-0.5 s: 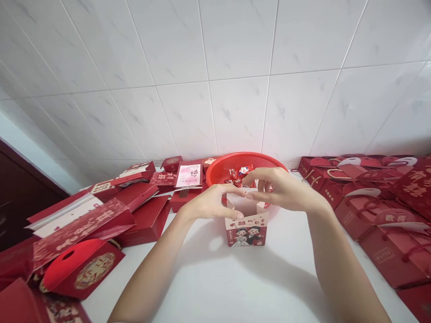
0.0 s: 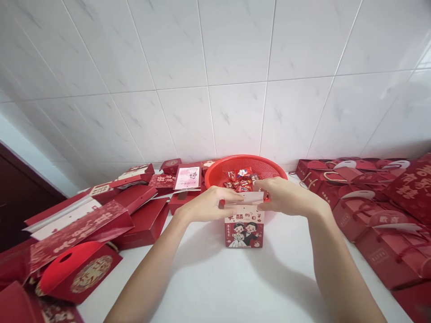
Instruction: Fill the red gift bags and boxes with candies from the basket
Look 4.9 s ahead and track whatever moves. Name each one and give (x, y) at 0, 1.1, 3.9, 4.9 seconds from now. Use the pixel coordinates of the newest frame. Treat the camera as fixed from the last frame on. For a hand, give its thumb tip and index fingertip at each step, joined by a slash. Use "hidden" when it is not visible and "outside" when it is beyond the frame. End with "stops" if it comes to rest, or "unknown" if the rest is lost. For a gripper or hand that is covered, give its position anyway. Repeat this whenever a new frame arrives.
red gift box with pink wedding card: (189, 178) (189, 178) (185, 174) (245, 246)
left hand: (236, 210)/(247, 202) (241, 200)/(235, 206) (195, 178)/(178, 163) (210, 260)/(249, 209)
right hand: (261, 203)/(259, 198) (255, 208)/(258, 210) (278, 187)/(269, 185) (251, 240)/(236, 221)

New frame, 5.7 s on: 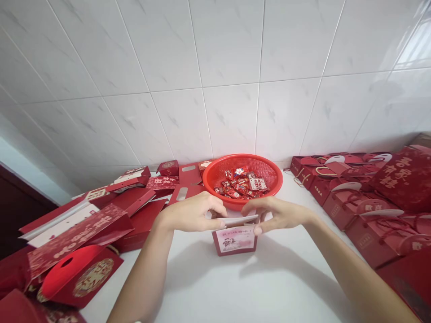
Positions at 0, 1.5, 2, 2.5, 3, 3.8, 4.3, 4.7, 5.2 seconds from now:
red gift box with pink wedding card: (235, 237) (237, 225) (236, 218) (252, 213) stops
white and red candy packet bunch: (257, 183) (254, 179) (250, 176) (266, 168) (269, 165) (273, 165) (272, 165) (272, 165) (266, 163)
left hand: (228, 226)/(224, 232) (228, 220)/(233, 208) (231, 207)/(234, 201) (239, 177)/(241, 178) (260, 192)/(264, 188) (257, 178)/(260, 178) unknown
right hand: (255, 237)/(244, 219) (250, 186)/(245, 176) (246, 183)/(247, 183) (263, 152)/(263, 164) (268, 157)/(271, 159) (272, 158)/(276, 159) (272, 159)/(277, 161) (272, 160)/(277, 161) (263, 157)/(263, 155)

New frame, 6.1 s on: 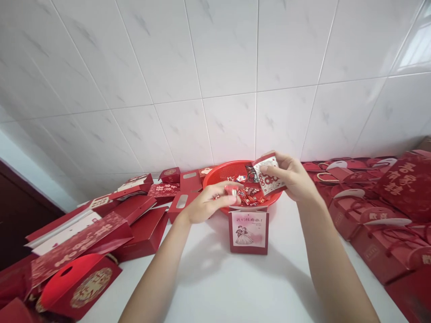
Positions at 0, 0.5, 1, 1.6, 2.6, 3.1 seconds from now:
white and red candy packet bunch: (269, 175) (267, 190) (269, 191) (265, 197) (249, 214) hidden
left hand: (239, 198)/(242, 204) (248, 208)/(248, 213) (251, 213)/(254, 213) (256, 235)/(256, 207) (255, 237)/(252, 201) (244, 212)/(249, 209)
right hand: (258, 170)/(258, 166) (256, 189)/(255, 186) (259, 191)/(257, 189) (257, 199)/(254, 197) (258, 208)/(254, 213) (256, 206)/(255, 194)

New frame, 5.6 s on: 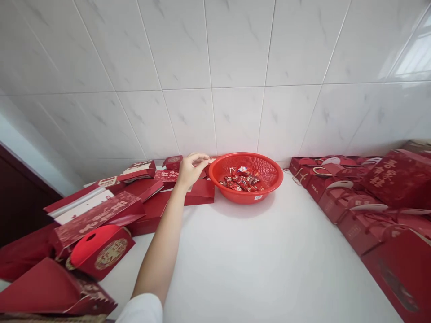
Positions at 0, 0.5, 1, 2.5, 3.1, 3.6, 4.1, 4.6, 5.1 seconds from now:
plain red gift box with oval window: (199, 192) (203, 203) (206, 211) (248, 224) stops
handful of red wrapped candies: hidden hidden hidden hidden hidden (252, 167) (260, 166) (263, 167) (263, 168)

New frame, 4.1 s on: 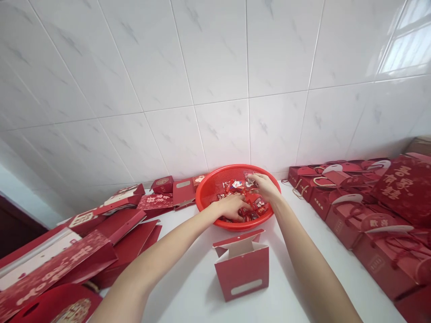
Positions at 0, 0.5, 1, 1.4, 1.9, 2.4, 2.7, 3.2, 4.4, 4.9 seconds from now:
left hand: (243, 220)/(250, 213) (243, 183)/(247, 184) (244, 215)/(246, 211) (238, 220)/(241, 217) (241, 187)/(243, 188) (242, 183)/(239, 187) (240, 182)/(241, 180) (236, 208)/(241, 203) (235, 223)/(243, 219) (237, 188)/(240, 180)
right hand: (246, 176)/(246, 178) (252, 175)/(252, 178) (250, 175)/(255, 179) (249, 177)/(255, 180) (245, 181)/(251, 183) (242, 187)/(248, 188) (242, 186)/(248, 188) (243, 185)/(250, 186) (243, 186)/(249, 186) (251, 175)/(253, 178)

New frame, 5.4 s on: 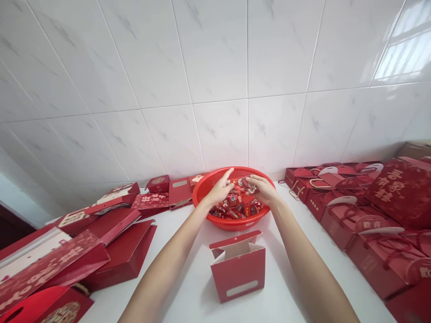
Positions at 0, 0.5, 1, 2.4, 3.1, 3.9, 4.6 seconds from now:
plain red gift box with oval window: (238, 268) (238, 268) (238, 259) (237, 247) (235, 247) stops
handful of red wrapped candies: (250, 187) (242, 185) (259, 191) (235, 217) (233, 207) hidden hidden
left hand: (236, 184)/(234, 168) (223, 184)/(218, 164) (233, 244)/(245, 238) (234, 233)/(235, 202) (232, 229)/(229, 229) (227, 227)/(230, 208) (223, 229)/(221, 227)
right hand: (243, 178)/(247, 180) (237, 177)/(235, 182) (256, 190)/(256, 194) (233, 222)/(232, 228) (228, 209)/(235, 215) (237, 216)/(233, 200) (239, 221)/(255, 220)

